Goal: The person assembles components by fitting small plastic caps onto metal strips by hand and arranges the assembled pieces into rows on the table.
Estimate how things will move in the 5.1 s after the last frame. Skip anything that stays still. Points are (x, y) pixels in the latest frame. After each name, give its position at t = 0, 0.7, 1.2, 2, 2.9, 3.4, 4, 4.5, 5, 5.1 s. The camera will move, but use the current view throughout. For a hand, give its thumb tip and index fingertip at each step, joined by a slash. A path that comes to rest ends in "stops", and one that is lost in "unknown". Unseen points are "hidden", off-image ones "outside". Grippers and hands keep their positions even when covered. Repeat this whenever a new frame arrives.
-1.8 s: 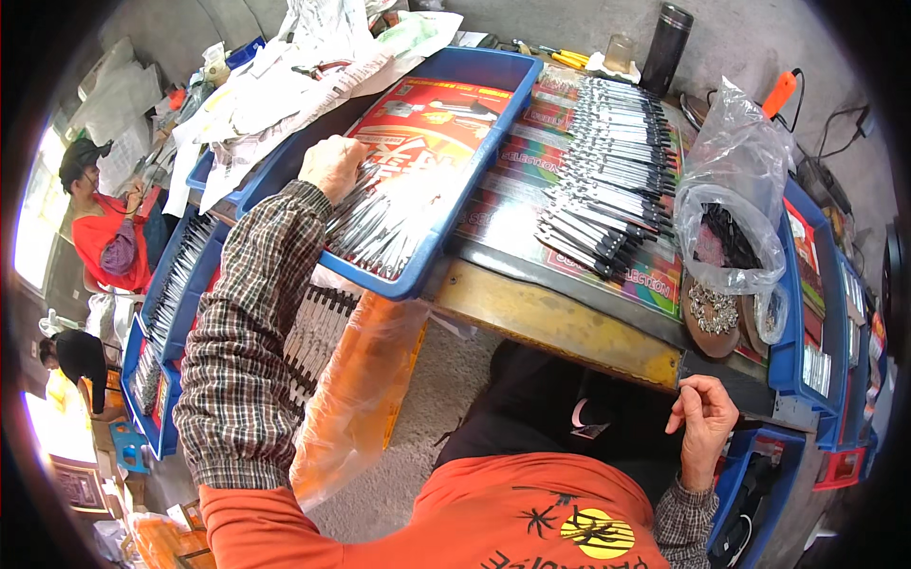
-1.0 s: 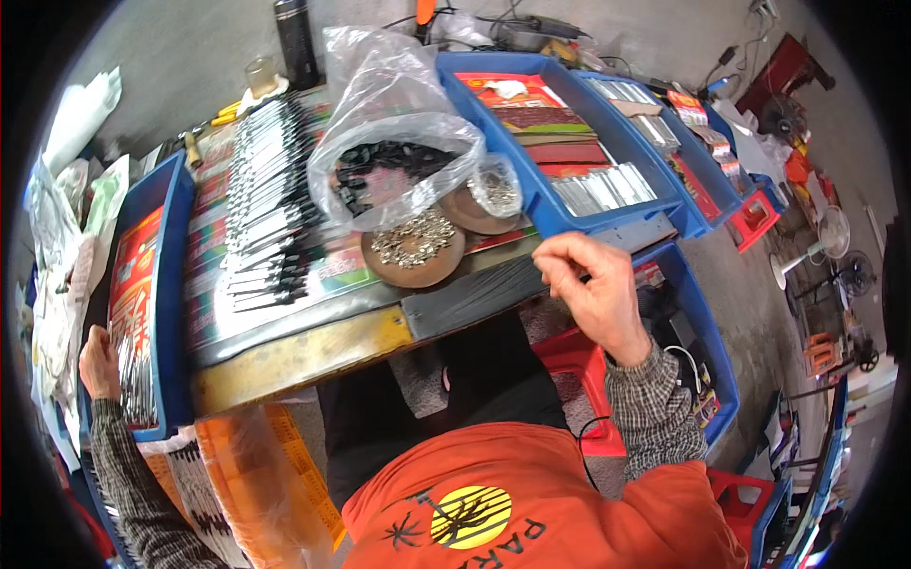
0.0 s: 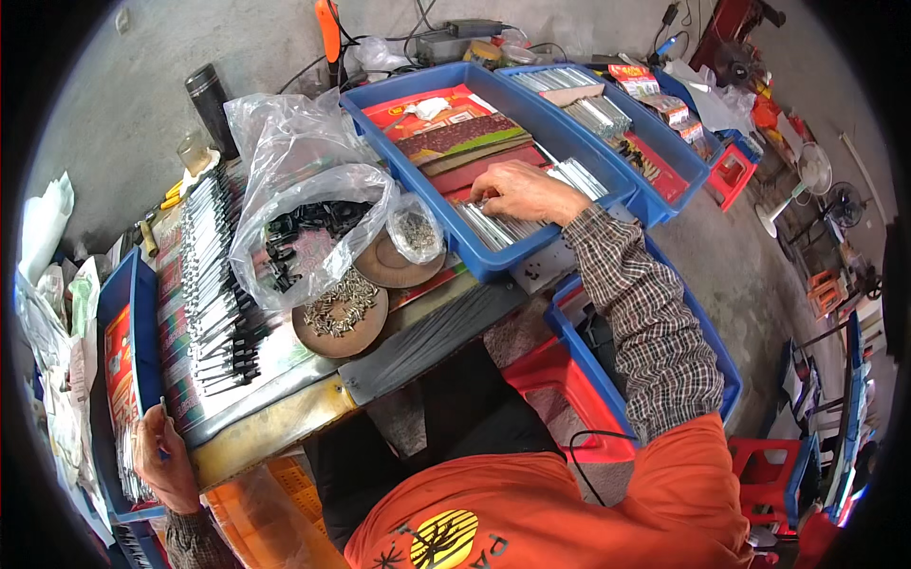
silver metal strip: (162, 408) (214, 424) (316, 441) (364, 452) (368, 455) (367, 444) (353, 424) (327, 423) (314, 426) (313, 426)
silver metal strip: hidden (485, 192) (435, 359) (374, 448) (372, 449) (371, 438) (356, 420) (329, 419) (315, 421) (314, 422)
left hand: (159, 421)/(156, 407) (222, 443)/(213, 427) (320, 449)/(315, 436) (357, 449)/(359, 434) (365, 446)/(364, 436) (387, 452)/(371, 432) (360, 437)/(347, 427) (328, 435)/(318, 426) (313, 435)/(303, 428) (313, 435)/(303, 429)
right hand: (483, 211)/(476, 198) (494, 210)/(504, 204) (426, 371)/(428, 359) (373, 458)/(344, 419) (377, 452)/(346, 412) (377, 440)/(371, 432) (356, 430)/(350, 416) (296, 307)/(301, 295) (288, 270)/(297, 256) (288, 270)/(297, 256)

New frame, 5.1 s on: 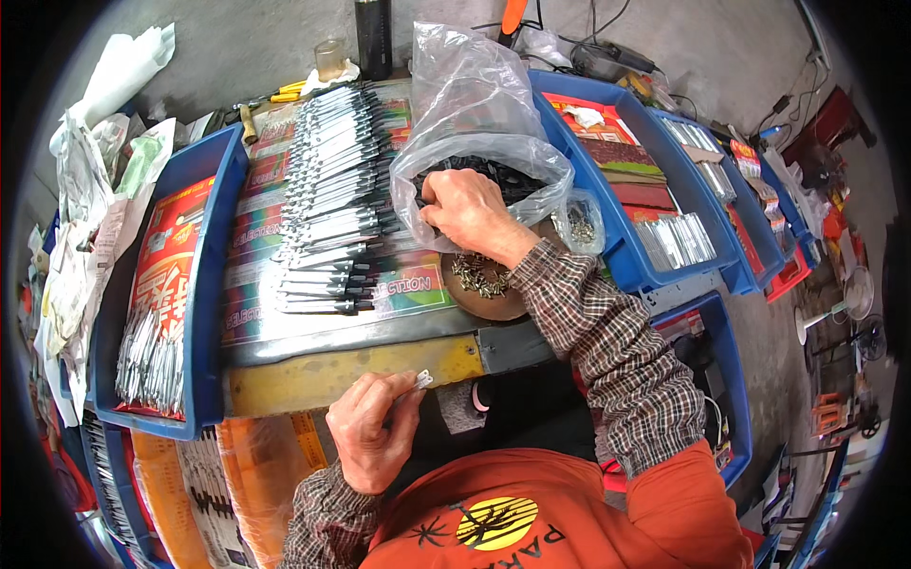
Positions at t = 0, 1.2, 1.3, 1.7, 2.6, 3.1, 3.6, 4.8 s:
silver metal strip: (420, 381) (471, 420) (473, 423) (475, 433) hidden hidden hidden hidden
silver metal strip: (423, 377) (477, 415) (479, 418) (481, 428) hidden hidden hidden hidden
black plastic cap: hidden (496, 401) (496, 404) (498, 413) (496, 442) stops
left hand: (413, 391)/(409, 381) (465, 428)/(468, 413) (466, 431)/(472, 416) (473, 439)/(476, 424) (473, 455)/(480, 444) (479, 460)/(478, 450) (485, 465)/(483, 455) (482, 457)/(482, 445)
right hand: (422, 211)/(435, 202) (506, 403)/(496, 381) (505, 407)/(494, 387) (506, 418)/(495, 399) (496, 451)/(490, 431) (497, 452)/(491, 436) (500, 457)/(496, 446) (498, 451)/(492, 437)

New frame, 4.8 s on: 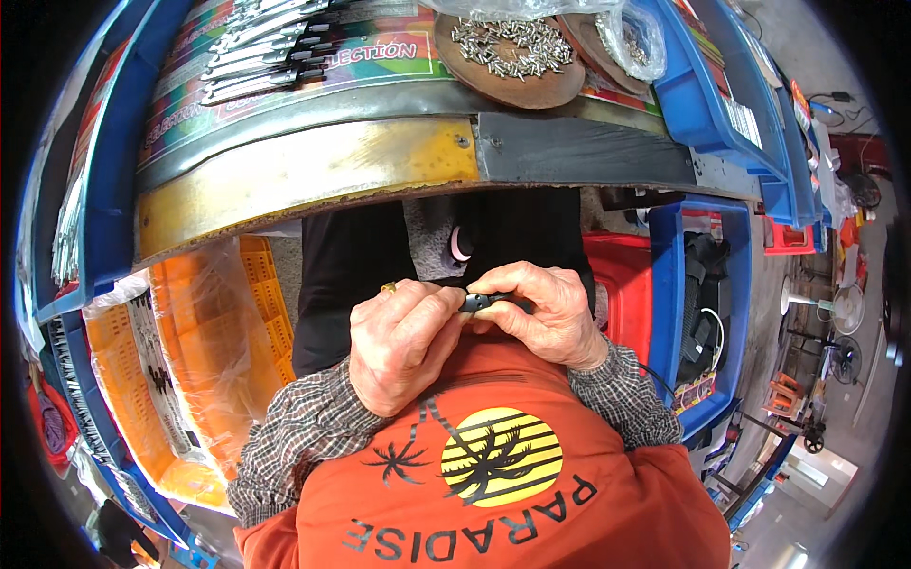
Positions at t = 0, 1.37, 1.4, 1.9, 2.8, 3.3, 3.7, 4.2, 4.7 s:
silver metal strip: hidden (420, 244) (420, 245) (419, 252) (435, 263) hidden hidden hidden hidden
black plastic cap: (477, 302) (446, 230) (446, 231) (445, 238) (459, 250) (457, 263) (453, 264) (459, 254) (449, 232)
small metal rivet: hidden hidden hidden hidden (481, 209) (457, 252) hidden hidden hidden
left hand: (456, 315)/(460, 297) (416, 246)/(416, 228) (416, 247)/(417, 229) (415, 254)/(417, 239) (427, 274)/(427, 254) (440, 284)/(441, 263) (432, 283)/(442, 261) (436, 272)/(446, 249) (418, 251)/(422, 232)
right hand: (479, 310)/(475, 287) (510, 127)/(531, 83) (510, 127)/(531, 83) (507, 123)/(531, 81) (489, 207)/(499, 196) (468, 253)/(477, 240) (463, 283)/(468, 251) (463, 275)/(473, 239) (508, 125)/(517, 75)

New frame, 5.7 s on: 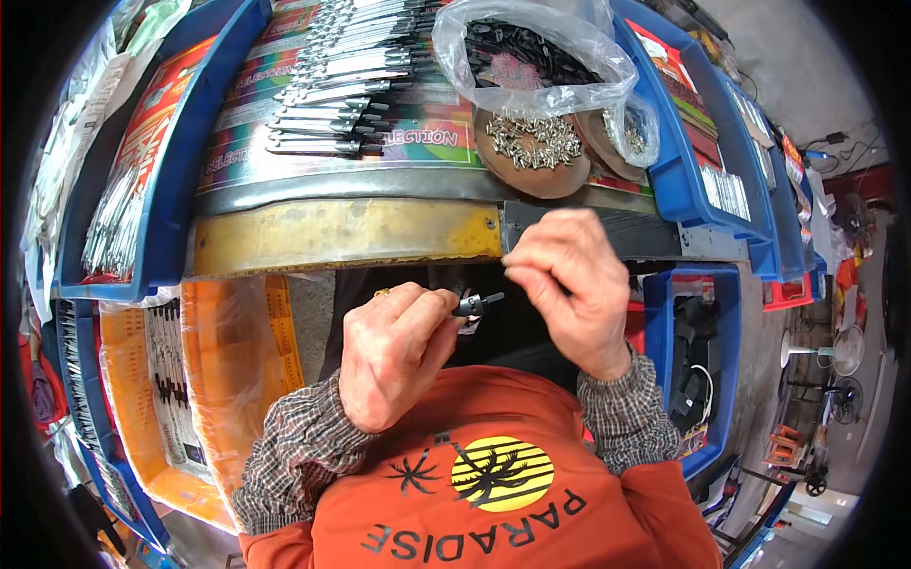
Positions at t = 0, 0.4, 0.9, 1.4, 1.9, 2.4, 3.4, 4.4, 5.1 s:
silver metal strip: (454, 314) hidden hidden hidden hidden hidden (334, 115) (311, 149) (311, 149)
silver metal strip: (455, 309) hidden hidden hidden hidden hidden (336, 111) (312, 145) (312, 145)
black plastic cap: (475, 303) (476, 315) (480, 317) (471, 318) (468, 307) (434, 243) (364, 109) (357, 151) (357, 151)
small metal rivet: (504, 263) (484, 311) (485, 314) hidden hidden hidden hidden hidden hidden
left hand: (450, 321)/(453, 305) (456, 329)/(462, 312) (458, 337)/(463, 316) (458, 334)/(463, 314) (454, 323)/(456, 306) (455, 328)/(465, 309) (327, 118)/(339, 100) (313, 146)/(328, 128) (138, 183)/(137, 183)
right hand: (513, 269)/(521, 255) (495, 321)/(501, 306) (497, 323)/(503, 305) (493, 339)/(487, 309) (487, 324)/(480, 296) (479, 303)/(473, 311) (508, 268)/(504, 255) (523, 265)/(517, 257) (520, 263)/(516, 259)

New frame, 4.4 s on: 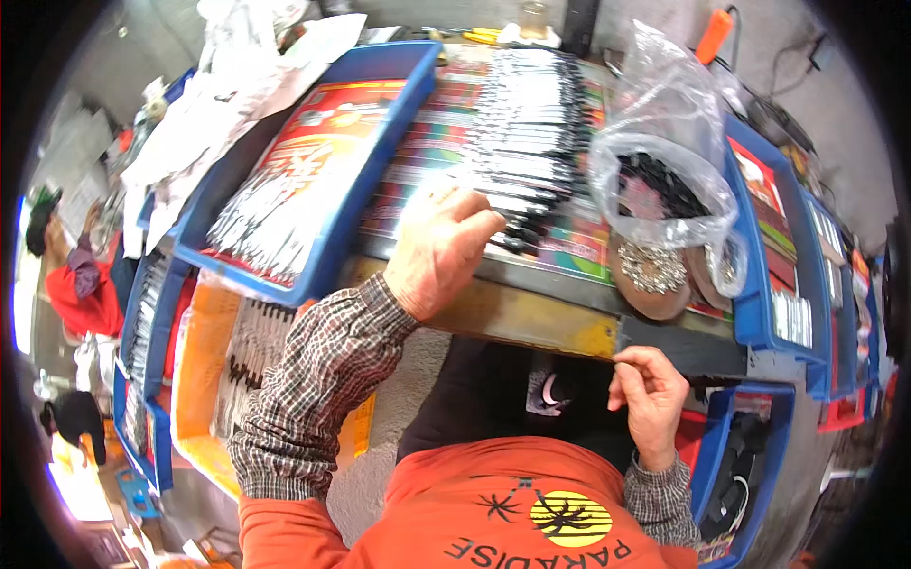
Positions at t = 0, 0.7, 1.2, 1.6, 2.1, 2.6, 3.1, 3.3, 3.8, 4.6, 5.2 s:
silver metal strip: hidden hidden hidden hidden hidden (336, 180) (448, 260) (477, 299) (581, 371) (589, 406) (586, 395)
silver metal strip: hidden hidden hidden hidden hidden hidden (774, 286) (795, 282) (666, 402) (596, 405) (596, 392)
left hand: (479, 230)/(497, 220) (286, 191)/(285, 190) (290, 185)/(289, 183) (264, 174)/(262, 171) (267, 161)/(264, 161) (321, 186)/(327, 174) (427, 277)/(437, 272) (460, 311)/(469, 299) (573, 384)/(579, 370) (587, 399)/(594, 390) (588, 397)/(595, 390)
right hand: (619, 364)/(616, 357) (617, 362)/(615, 358) (620, 371)/(616, 370) (714, 349)/(715, 346) (775, 288)/(773, 283) (761, 293)/(760, 280) (770, 301)/(777, 303) (792, 294)/(796, 296) (646, 406)/(664, 400) (580, 414)/(592, 367) (575, 412)/(588, 362)

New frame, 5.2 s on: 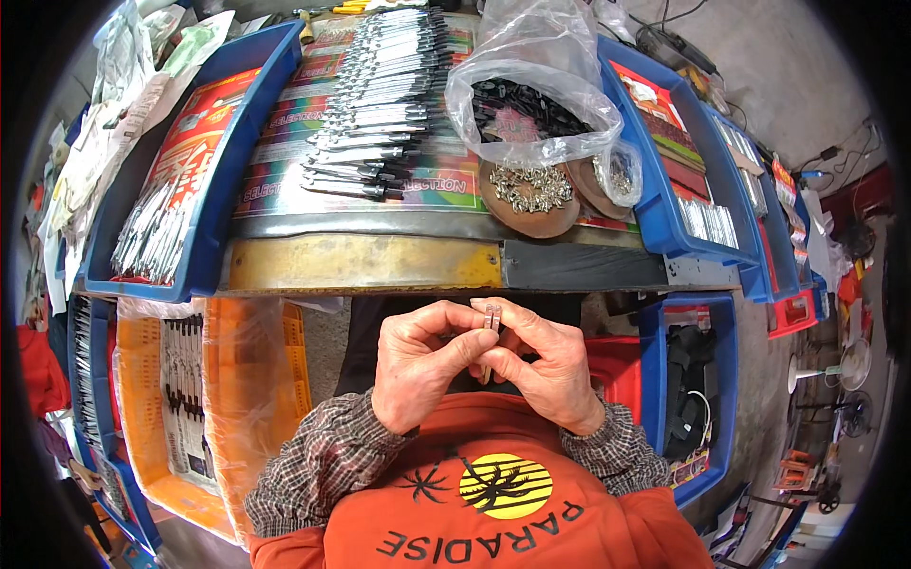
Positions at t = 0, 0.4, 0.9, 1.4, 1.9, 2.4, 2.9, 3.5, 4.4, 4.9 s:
silver metal strip: (485, 333) (483, 371) (500, 313) (469, 302) (456, 295) (458, 297) (460, 295) (458, 300) (488, 340) (486, 349)
silver metal strip: (495, 327) (491, 362) (505, 309) (473, 298) (457, 291) (460, 293) (462, 291) (459, 296) (489, 335) (487, 345)
black plastic cap: hidden hidden hidden hidden hidden hidden hidden (541, 137) (511, 324) (504, 337)
left hand: (488, 334)/(494, 326) (489, 369)/(494, 364) (495, 328)/(492, 309) (456, 312)/(459, 298) (442, 306)/(446, 292) (444, 307)/(446, 291) (446, 307)/(449, 291) (445, 311)/(447, 296) (468, 349)/(477, 334) (476, 354)/(484, 340)
right hand: (480, 353)/(478, 297) (502, 354)/(497, 339) (503, 312)/(503, 304) (564, 143)/(566, 142) (546, 141)/(557, 137) (545, 141)/(546, 138) (533, 134)/(533, 123) (542, 129)/(543, 125) (525, 310)/(532, 304) (516, 317)/(523, 316)

